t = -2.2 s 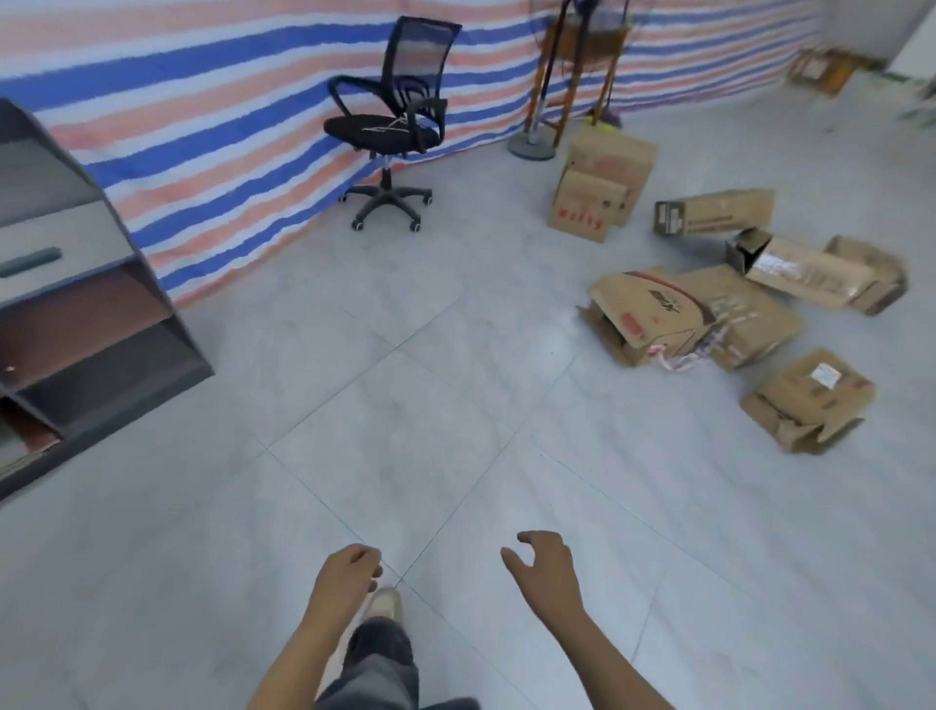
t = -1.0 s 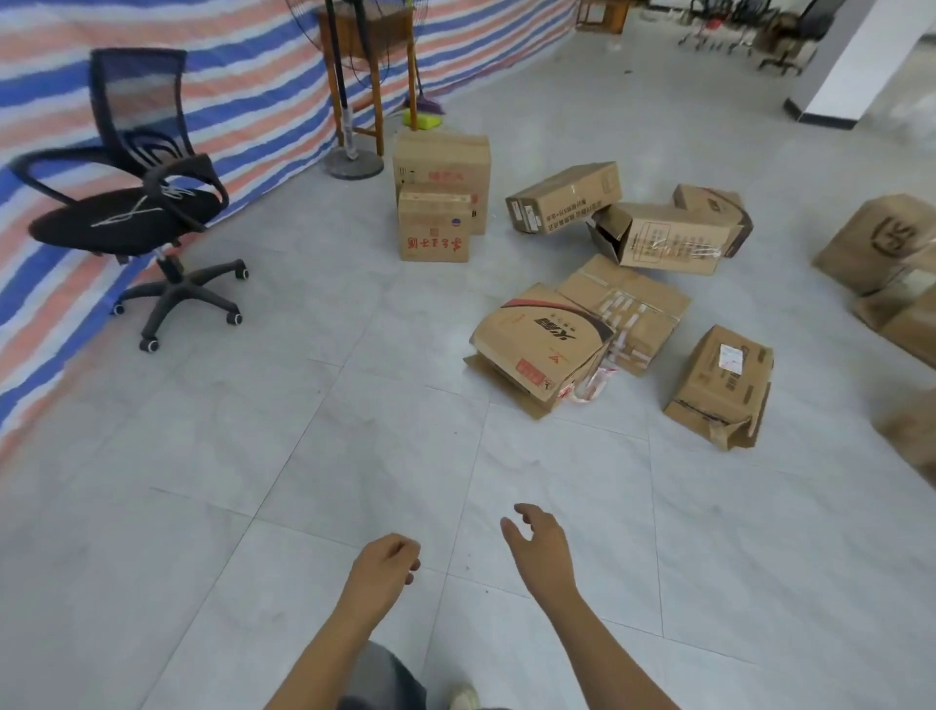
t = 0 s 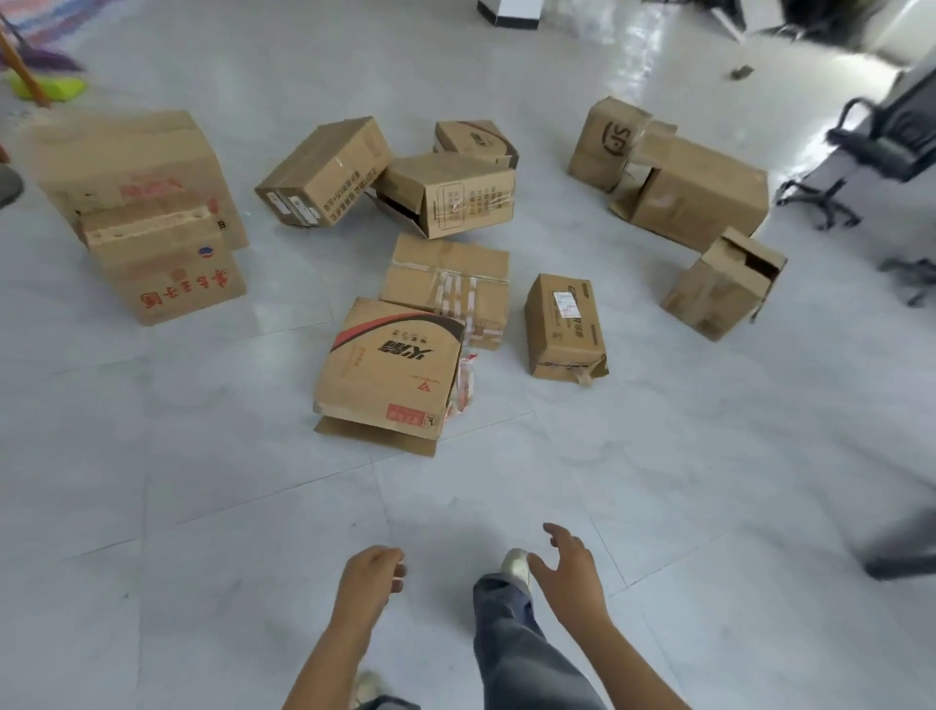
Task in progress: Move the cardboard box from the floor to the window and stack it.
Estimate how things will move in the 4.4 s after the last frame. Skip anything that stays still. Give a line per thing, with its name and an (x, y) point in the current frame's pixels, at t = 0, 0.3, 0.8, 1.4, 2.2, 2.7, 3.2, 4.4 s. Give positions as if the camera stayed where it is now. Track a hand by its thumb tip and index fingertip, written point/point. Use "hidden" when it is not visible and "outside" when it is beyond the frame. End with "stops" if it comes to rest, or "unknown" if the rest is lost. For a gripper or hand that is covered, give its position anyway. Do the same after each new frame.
left hand: (400, 555)/(408, 565) (468, 439)/(472, 446) (614, 374)/(621, 380) (722, 270)/(721, 275) (733, 207)/(742, 210) (667, 193)/(670, 199) (631, 147)/(631, 153) (573, 150)/(572, 162)
right hand: (532, 548)/(542, 518) (609, 443)/(620, 424) (725, 427)/(733, 423) (807, 313)/(817, 313) (802, 216)/(799, 220) (742, 196)/(738, 200) (688, 147)/(684, 149) (571, 101)/(564, 105)

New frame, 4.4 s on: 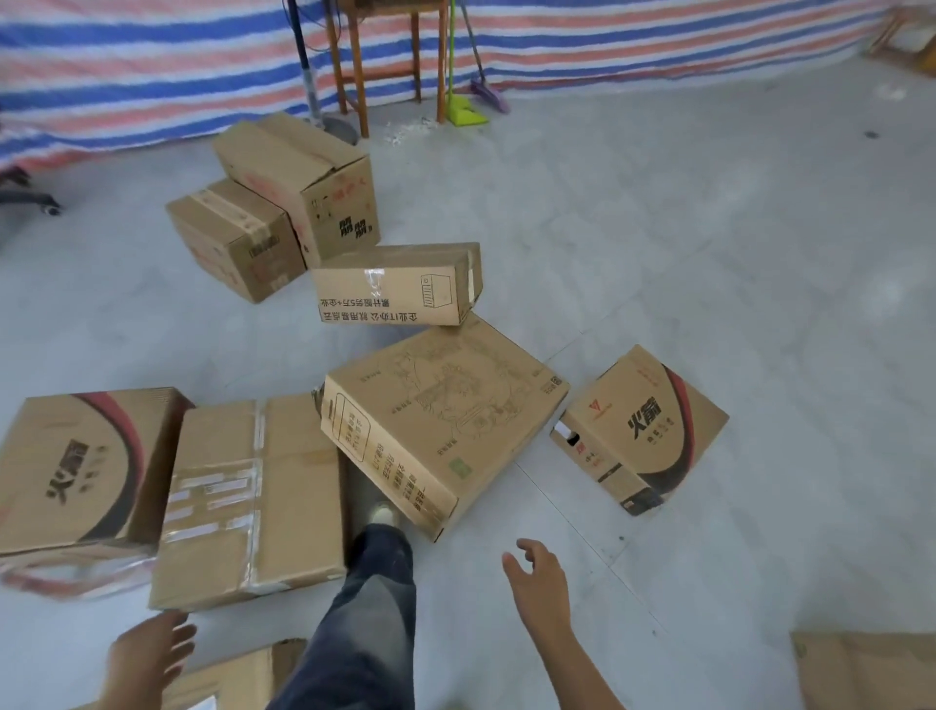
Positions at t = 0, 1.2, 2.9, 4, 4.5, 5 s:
large narrow cardboard box with open flaps: (439, 417) (444, 398) (474, 451) (501, 467) (489, 486) (498, 486)
left hand: (185, 614)/(193, 625) (315, 393)/(317, 404) (427, 462)/(428, 457) (523, 597)/(502, 592) (475, 506)/(472, 463) (450, 485)/(453, 471)
right hand: (506, 550)/(515, 537) (373, 386)/(382, 374) (489, 541)/(503, 520) (552, 492)/(568, 477) (529, 530)/(545, 513) (540, 534)/(547, 533)

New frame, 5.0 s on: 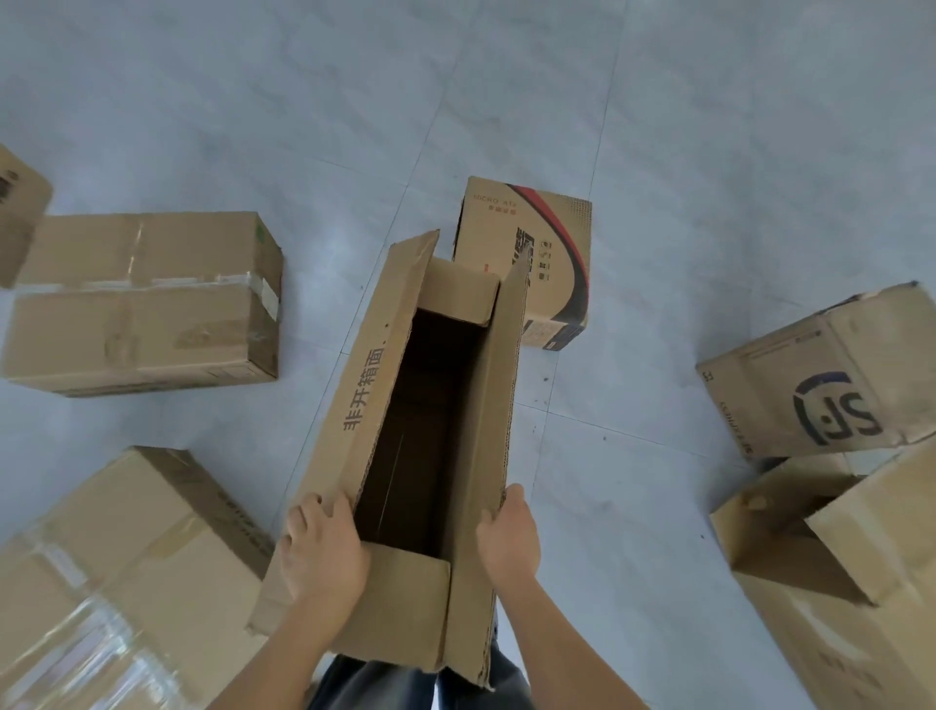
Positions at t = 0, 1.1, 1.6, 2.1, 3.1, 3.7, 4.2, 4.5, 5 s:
large narrow cardboard box with open flaps: (409, 454) outside outside hidden hidden hidden hidden hidden hidden
left hand: (346, 531)/(340, 504) (745, 601)/(708, 609) outside unknown
right hand: (488, 507)/(494, 500) outside unknown

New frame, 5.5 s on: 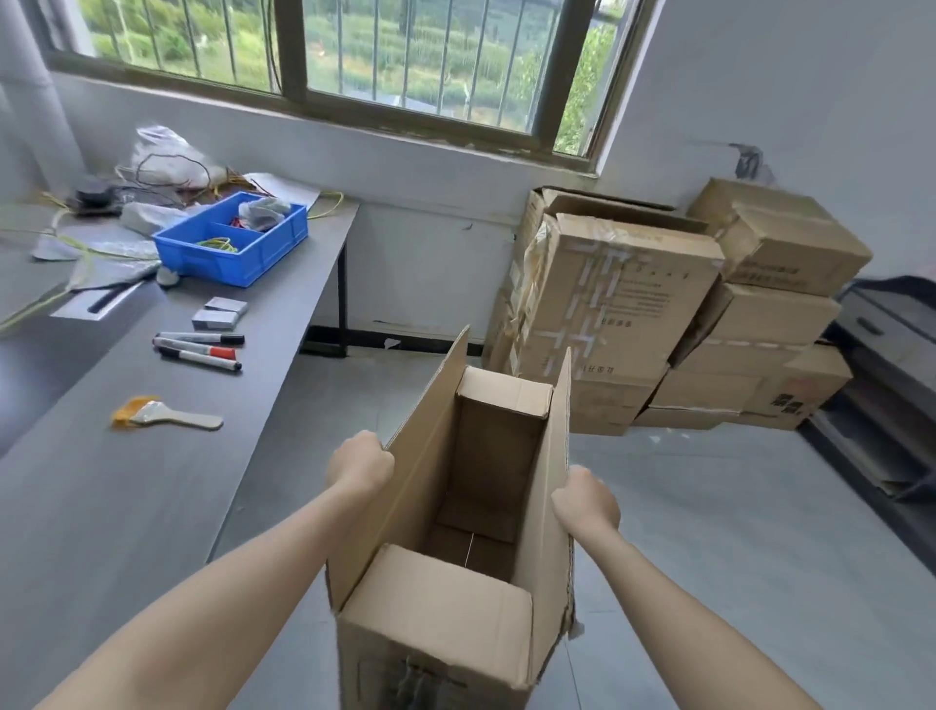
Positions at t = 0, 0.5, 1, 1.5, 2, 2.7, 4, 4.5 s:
large narrow cardboard box with open flaps: (461, 527) (430, 449) (464, 425) (484, 394) (457, 356) (431, 296) (425, 286) (429, 303)
left hand: (365, 465)/(370, 466) (417, 320)/(431, 327) (407, 344)/(404, 347) (422, 320)/(426, 314) (415, 270)/(419, 278) (372, 228)/(379, 234) (368, 232)/(374, 234) (371, 265)/(373, 265)
right hand: (574, 495)/(559, 491) (506, 410)/(509, 414) (492, 387)/(494, 390) (509, 373)/(509, 360) (456, 294)/(465, 308) (415, 262)/(417, 270) (415, 261)/(414, 266) (408, 270)/(407, 272)

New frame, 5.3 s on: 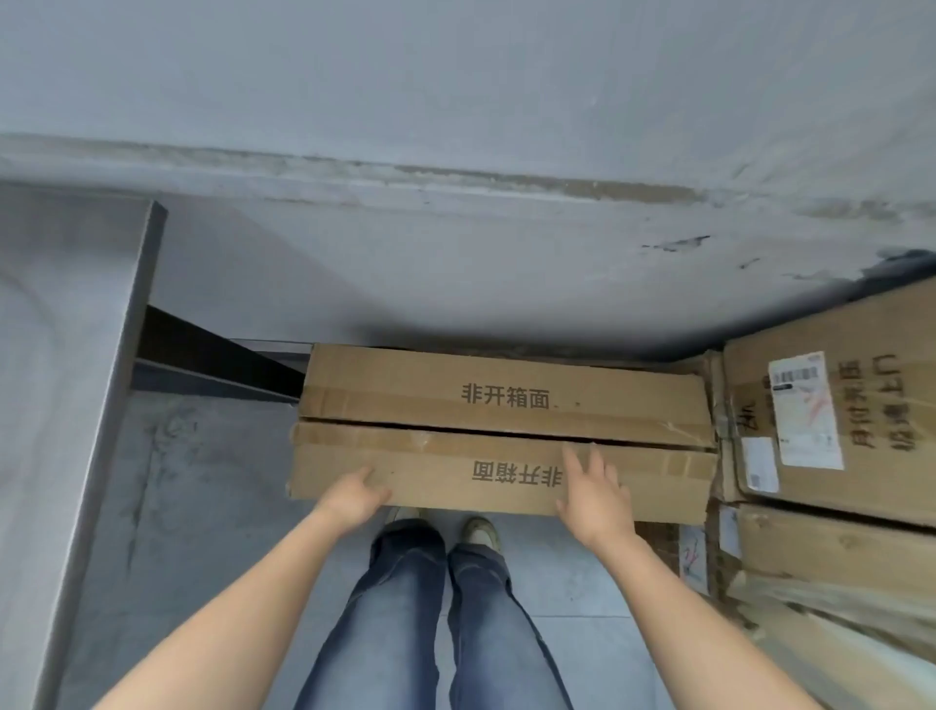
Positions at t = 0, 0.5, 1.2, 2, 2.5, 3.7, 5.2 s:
large narrow cardboard box with open flaps: (505, 435) (523, 428) (523, 428) hidden hidden hidden hidden
left hand: (387, 484)/(370, 460) (418, 512)/(419, 516) outside outside outside unknown
right hand: (565, 489)/(568, 431) (667, 669)/(696, 632) outside outside outside unknown

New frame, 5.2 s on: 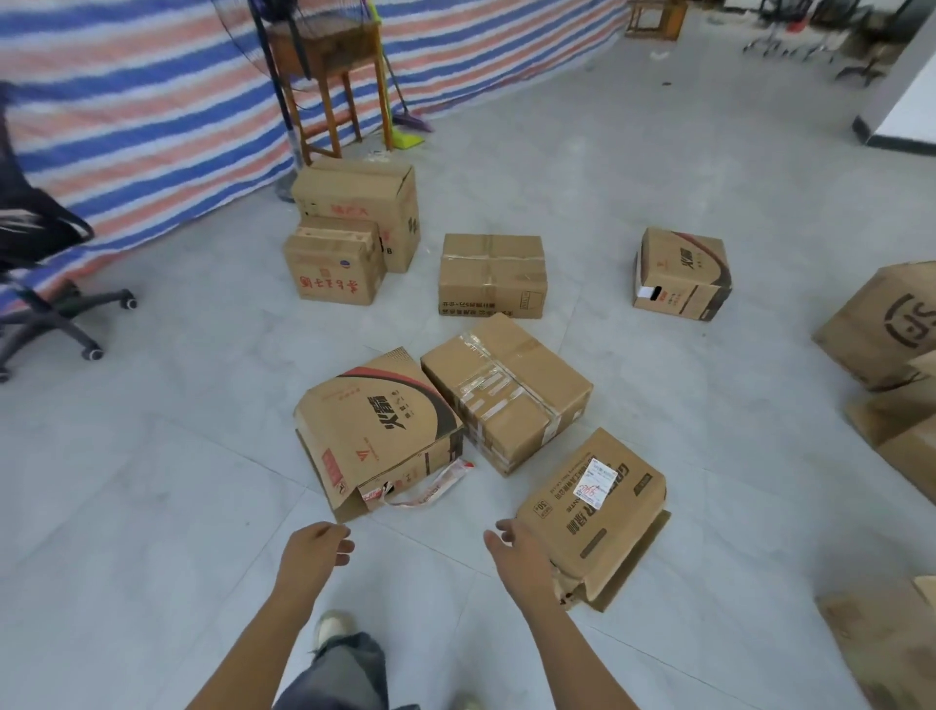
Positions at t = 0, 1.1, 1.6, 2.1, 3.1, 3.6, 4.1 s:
sealed cardboard box with white tape strips: (506, 389) (506, 389) (506, 389) (506, 389) (500, 377) (497, 385) (512, 358)
left hand: (341, 529)/(350, 537) (290, 376)/(297, 378) (452, 303)/(458, 304) (462, 312)/(463, 318) (444, 364)/(431, 354) unknown
right hand: (489, 527)/(497, 519) (401, 380)/(403, 383) (536, 327)/(541, 333) (550, 369)/(555, 378) (519, 438)/(529, 444) (529, 440)/(536, 450) (593, 394)/(591, 391)

